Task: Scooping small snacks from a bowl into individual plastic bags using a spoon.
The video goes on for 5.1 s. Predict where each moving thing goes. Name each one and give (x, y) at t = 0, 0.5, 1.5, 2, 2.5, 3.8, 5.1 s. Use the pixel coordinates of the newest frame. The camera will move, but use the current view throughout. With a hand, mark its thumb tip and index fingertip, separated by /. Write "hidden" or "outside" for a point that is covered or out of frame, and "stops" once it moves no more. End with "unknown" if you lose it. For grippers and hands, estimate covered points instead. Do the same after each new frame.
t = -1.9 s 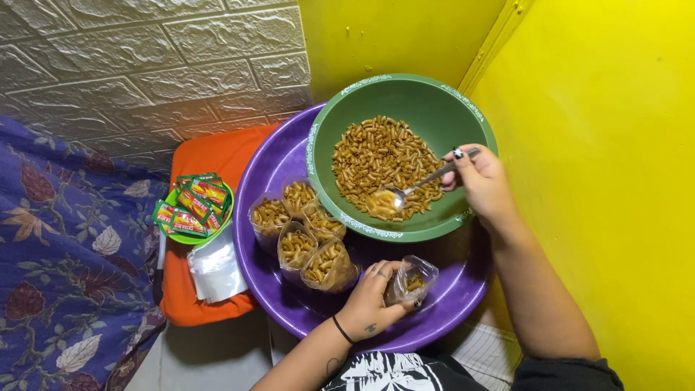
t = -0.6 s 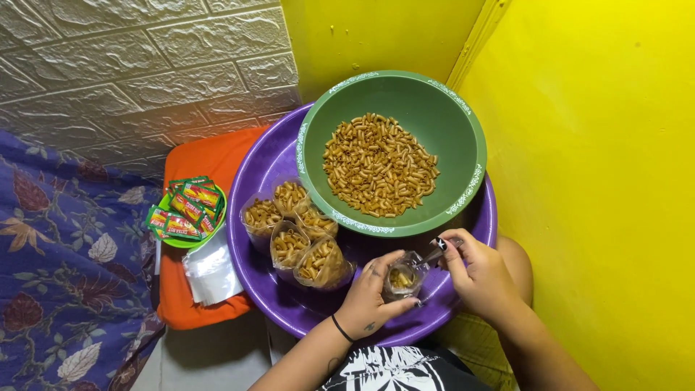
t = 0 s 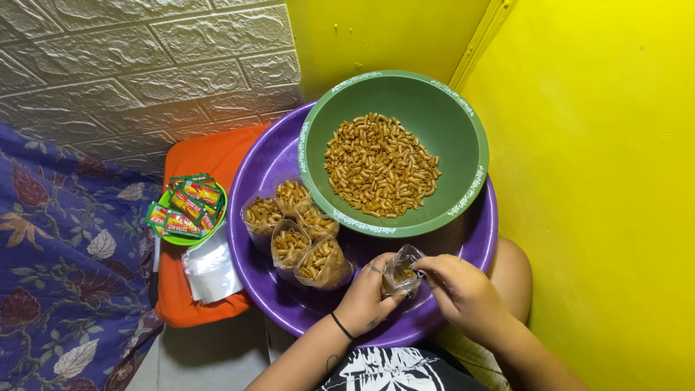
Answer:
metal spoon: (415, 269) (419, 275) (424, 275) (423, 276) (419, 280) (447, 269) (476, 203)
left hand: (401, 296)/(401, 262) (398, 301)/(403, 261) (403, 303)/(396, 263) (399, 303)/(395, 261) (401, 296)/(395, 270) (387, 296)/(389, 279) (386, 294)/(404, 263)
right hand: (430, 283)/(418, 265) (427, 280)/(422, 271) (435, 281)/(432, 276) (440, 285)/(437, 282) (430, 288)/(427, 286) (433, 276)/(431, 268) (467, 205)/(473, 196)

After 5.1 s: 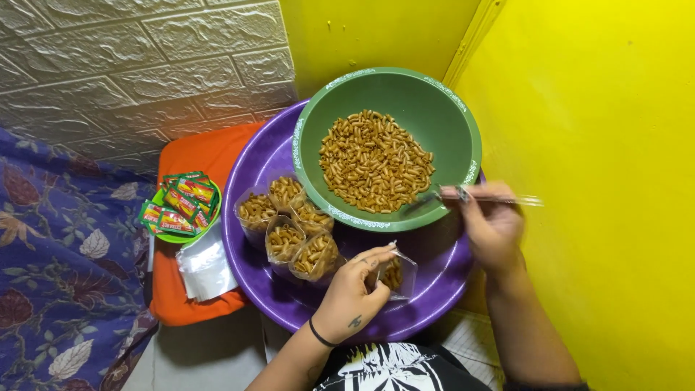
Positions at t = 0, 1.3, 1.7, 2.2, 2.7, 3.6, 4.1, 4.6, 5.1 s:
metal spoon: (467, 198) (435, 213) (432, 240) (400, 270) (401, 272) (391, 161) (393, 168) (442, 201) (393, 262)
clear plastic snack bag: (395, 276) (394, 277) (391, 276) (391, 273) (389, 275) (393, 275) (394, 277) (387, 266) (380, 265)
left hand: (379, 288)/(397, 257) (382, 288)/(398, 261) (386, 286)/(394, 247) (382, 286)/(392, 250) (384, 292)/(396, 255) (379, 294)/(394, 259) (380, 296)/(395, 260) (374, 285)/(383, 253) (372, 285)/(386, 249)
right hand: (459, 200)/(464, 191) (438, 217)/(432, 205) (440, 244)/(435, 231) (413, 289)/(404, 272) (409, 284)/(399, 272) (397, 162)/(393, 153) (397, 165)/(397, 162) (441, 205)/(441, 192) (404, 262)/(396, 269)

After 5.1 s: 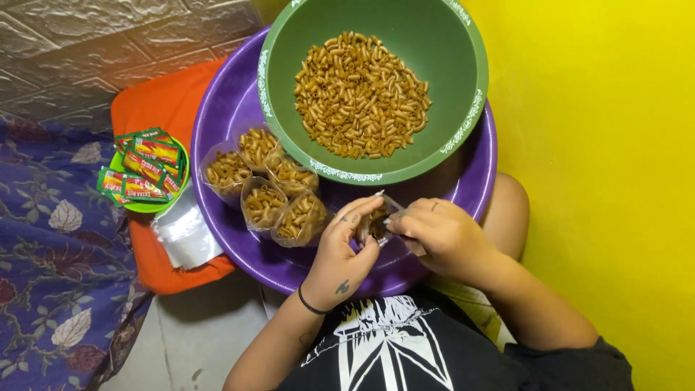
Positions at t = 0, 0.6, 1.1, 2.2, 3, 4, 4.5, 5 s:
metal spoon: (391, 223) (406, 227) (411, 240) (412, 233) (404, 233) (414, 236) (402, 244) (424, 159)
clear plastic snack bag: (377, 222) (382, 220) (388, 226) (390, 223) (388, 229) (390, 225) (389, 229) (395, 220)
left hand: (370, 244)/(383, 203) (387, 254)/(363, 196) (379, 244)/(381, 208) (385, 248)/(386, 217) (378, 252)/(380, 209) (374, 245)/(377, 204) (387, 249)/(382, 207) (387, 247)/(378, 207)
right hand: (403, 223)/(394, 229) (413, 230)/(404, 226) (413, 246)/(405, 236) (407, 238)/(400, 224) (402, 242)/(393, 230) (413, 241)/(405, 230) (399, 251)/(396, 243) (435, 170)/(430, 159)

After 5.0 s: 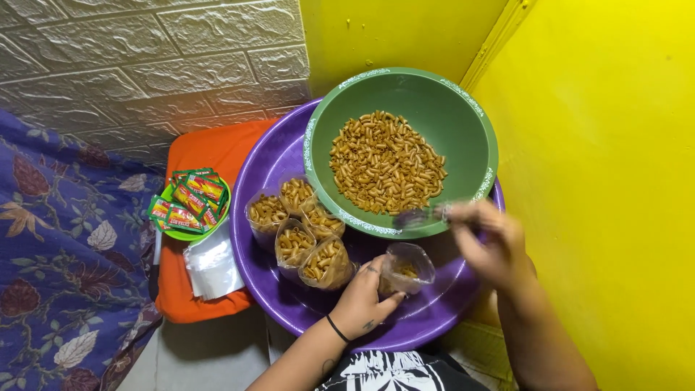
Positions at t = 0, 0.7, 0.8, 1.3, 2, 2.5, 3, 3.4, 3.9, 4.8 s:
metal spoon: (440, 215) (397, 172) (403, 167) (449, 204) (394, 168) (449, 178) (443, 244) (414, 274) (410, 270) (431, 271)
clear plastic snack bag: (406, 270) (410, 275) (410, 275) (407, 273) (407, 275) (406, 277) (407, 282) (397, 284) (402, 289) (405, 292)
left hand: (398, 296)/(391, 257) (401, 301)/(395, 260) (401, 299)/(396, 259) (398, 294)/(390, 258) (399, 300)/(391, 259) (396, 298)/(390, 257) (398, 305)/(386, 258) (392, 307)/(386, 256) (391, 306)/(398, 273) (397, 298)/(399, 275)
right hand: (448, 226)/(445, 215) (404, 168)/(402, 164) (409, 163)/(408, 159) (451, 206)/(448, 198) (398, 168)/(396, 166) (451, 176)/(453, 169) (451, 259)/(445, 245) (414, 275)/(410, 276) (422, 275)/(411, 279) (433, 281)/(429, 273)

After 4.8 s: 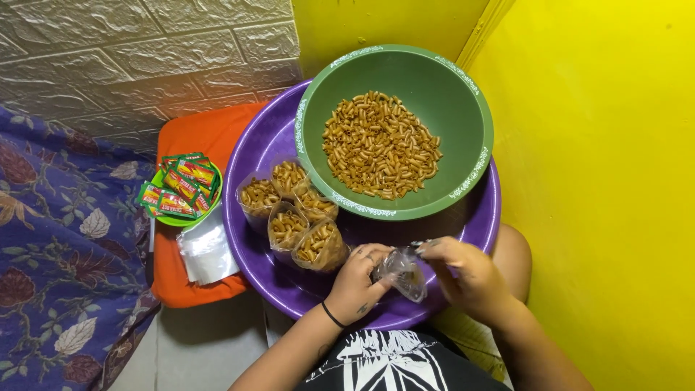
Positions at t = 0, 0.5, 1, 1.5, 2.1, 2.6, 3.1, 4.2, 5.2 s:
metal spoon: (426, 252) (466, 246) (429, 229) (411, 242) (415, 223) (404, 268) (426, 259) (413, 150) (445, 180)
clear plastic snack bag: (401, 274) (404, 273) (400, 262) (393, 267) (400, 265) (391, 267) (394, 250) (386, 270) (389, 270)
left hand: (393, 280)/(395, 257) (403, 296)/(383, 251) (374, 270)/(369, 237) (372, 266)/(367, 231) (368, 262)/(368, 230) (362, 254)/(369, 233) (393, 302)/(370, 234) (389, 290)/(390, 253) (391, 295)/(391, 251)
right hand: (428, 262)/(423, 254) (465, 241)/(445, 235) (422, 255)/(424, 250) (406, 273)/(417, 247) (423, 250)/(414, 226) (414, 290)/(410, 278) (422, 276)/(418, 271) (416, 149)/(414, 140) (452, 175)/(458, 165)

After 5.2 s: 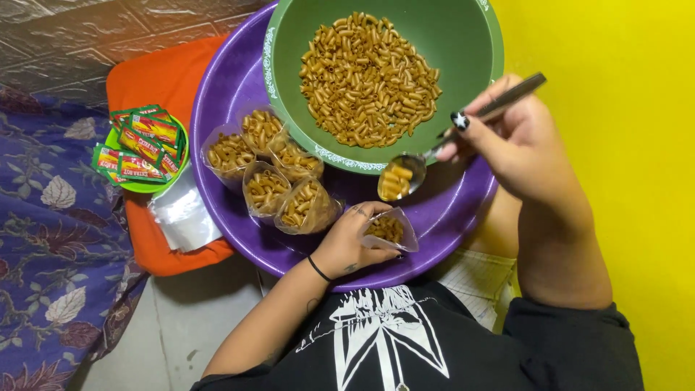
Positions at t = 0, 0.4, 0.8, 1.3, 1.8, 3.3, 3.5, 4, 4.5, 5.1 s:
metal spoon: (454, 133) (403, 225) (399, 239) (412, 237) (405, 243) (416, 248) (429, 238) (415, 252) (410, 248) (412, 244)
clear plastic snack bag: (389, 231) (387, 228) (385, 224) (393, 222) (387, 223) (397, 240) (403, 224) (398, 244) (397, 241) (393, 228)
left hand: (392, 257)/(390, 211) (394, 253)/(391, 213) (380, 248)/(393, 213) (391, 252)/(392, 208) (386, 247)/(395, 213) (389, 252)/(395, 217) (389, 248)/(399, 214) (399, 260)/(392, 209) (398, 263)/(392, 205) (382, 248)/(392, 213)
right hand: (463, 125)/(471, 112) (407, 231)/(412, 232) (407, 253)/(399, 251) (417, 239)/(413, 234) (413, 249)/(404, 245) (420, 255)/(415, 250) (435, 244)/(433, 241) (421, 262)/(415, 257) (416, 256)/(414, 252) (415, 250)/(409, 244)

